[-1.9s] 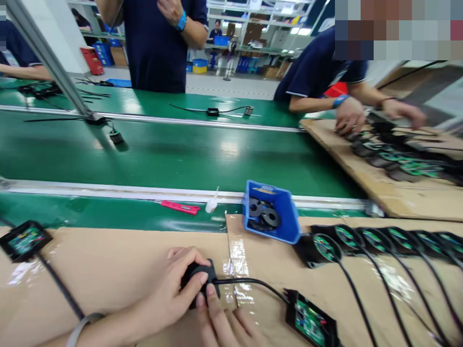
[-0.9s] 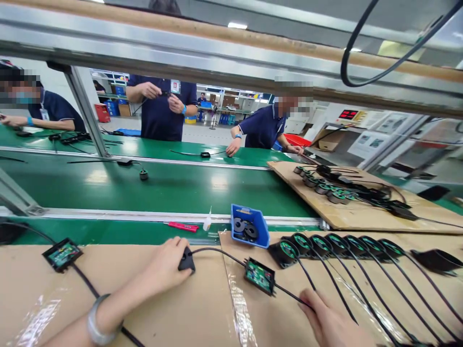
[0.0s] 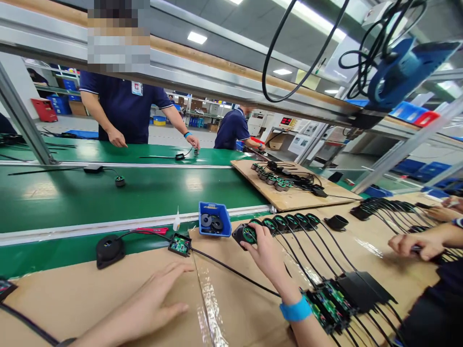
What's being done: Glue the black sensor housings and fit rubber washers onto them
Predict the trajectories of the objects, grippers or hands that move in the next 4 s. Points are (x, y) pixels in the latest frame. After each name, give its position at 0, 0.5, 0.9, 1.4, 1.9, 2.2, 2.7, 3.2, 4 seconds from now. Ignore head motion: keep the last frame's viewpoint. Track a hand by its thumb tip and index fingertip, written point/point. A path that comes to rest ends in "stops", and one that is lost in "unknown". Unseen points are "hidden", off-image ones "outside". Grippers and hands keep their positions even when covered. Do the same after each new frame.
black sensor housing with cable and circuit box: (246, 234) (199, 273) (181, 316) (161, 332) (164, 324) (165, 317) (162, 336) (164, 343) (165, 337)
small white glue bottle: (176, 223) (176, 223) (176, 223) (176, 223) (176, 221) (212, 241) (231, 325) (235, 319) outside
left hand: (184, 305)/(195, 269) (212, 276)/(202, 260) (188, 306)/(188, 296) (174, 304)/(172, 303) (174, 295)/(169, 301) outside/(172, 308) outside/(175, 319) outside/(176, 318) outside/(178, 318)
right hand: (246, 239)/(247, 227) (242, 324)/(235, 294) unknown

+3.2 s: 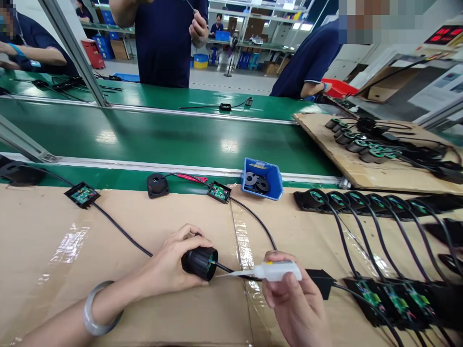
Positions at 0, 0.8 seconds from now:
small white glue bottle: (276, 272) (254, 296)
left hand: (205, 284)/(213, 250) (199, 270)/(216, 251)
right hand: (287, 271)/(271, 261) (242, 302)/(240, 279)

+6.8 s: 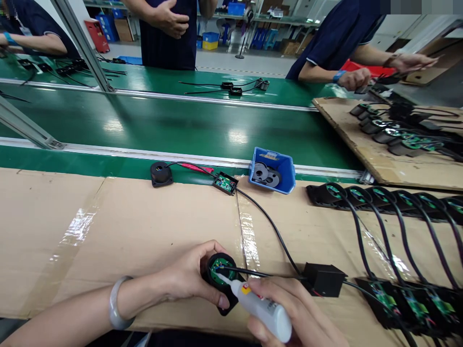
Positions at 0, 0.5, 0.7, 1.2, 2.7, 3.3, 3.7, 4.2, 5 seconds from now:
black sensor housing with cable and circuit box: (221, 275) (218, 264) (213, 243) (209, 223) (218, 224) (214, 230) stops
small white glue bottle: hidden hidden (322, 235) (225, 157) (227, 162) stops
black rubber washer: hidden hidden hidden hidden hidden (202, 221) (211, 227) (212, 230) (214, 232)
left hand: (232, 329)/(229, 265) (227, 303)/(223, 253) (220, 265)/(218, 234) (217, 240)/(211, 217) unknown

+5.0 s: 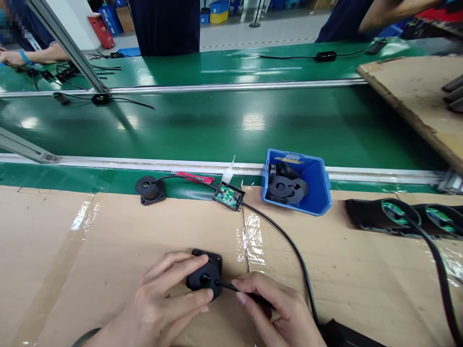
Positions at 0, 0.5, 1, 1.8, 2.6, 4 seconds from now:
black sensor housing with cable and circuit box: (206, 273) (207, 273) (207, 272) (209, 274) (203, 274) (200, 280)
left hand: (197, 295)/(211, 293) (198, 292)/(215, 292) (200, 292)/(215, 291) (207, 299)/(209, 300) (205, 269)/(210, 264) (207, 266)/(216, 265)
right hand: (242, 292)/(234, 294) (244, 293)/(231, 295) (246, 295)/(231, 295) (250, 298)/(229, 294) (216, 276)/(208, 250) (200, 286)/(203, 252)

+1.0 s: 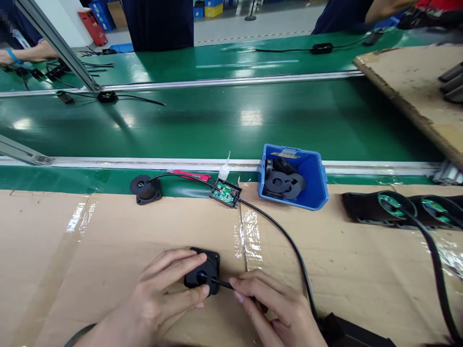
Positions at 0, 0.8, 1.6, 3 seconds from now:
black sensor housing with cable and circuit box: (204, 271) (206, 272) (201, 272) (197, 278)
left hand: (197, 291)/(212, 290) (203, 298)/(206, 299) (201, 267)/(207, 262) (203, 265)/(213, 263)
right hand: (243, 292)/(228, 292) (247, 295)/(226, 292) (213, 274)/(206, 248) (197, 285)/(200, 250)

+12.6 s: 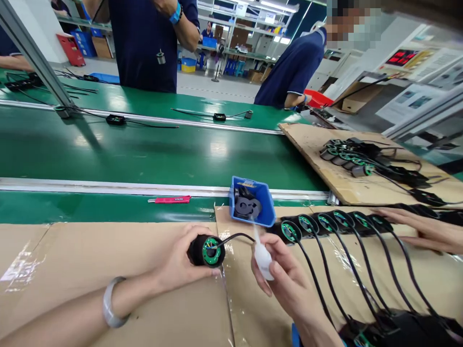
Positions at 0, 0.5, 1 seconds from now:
black sensor housing with cable and circuit box: (208, 251) (209, 260) (210, 265)
small white glue bottle: (263, 258) (283, 258) (275, 255)
left hand: (222, 273)/(215, 239) (218, 274)/(219, 246) (219, 278)/(223, 249)
right hand: (272, 258)/(258, 242) (293, 257)/(277, 244) (278, 250)/(269, 247)

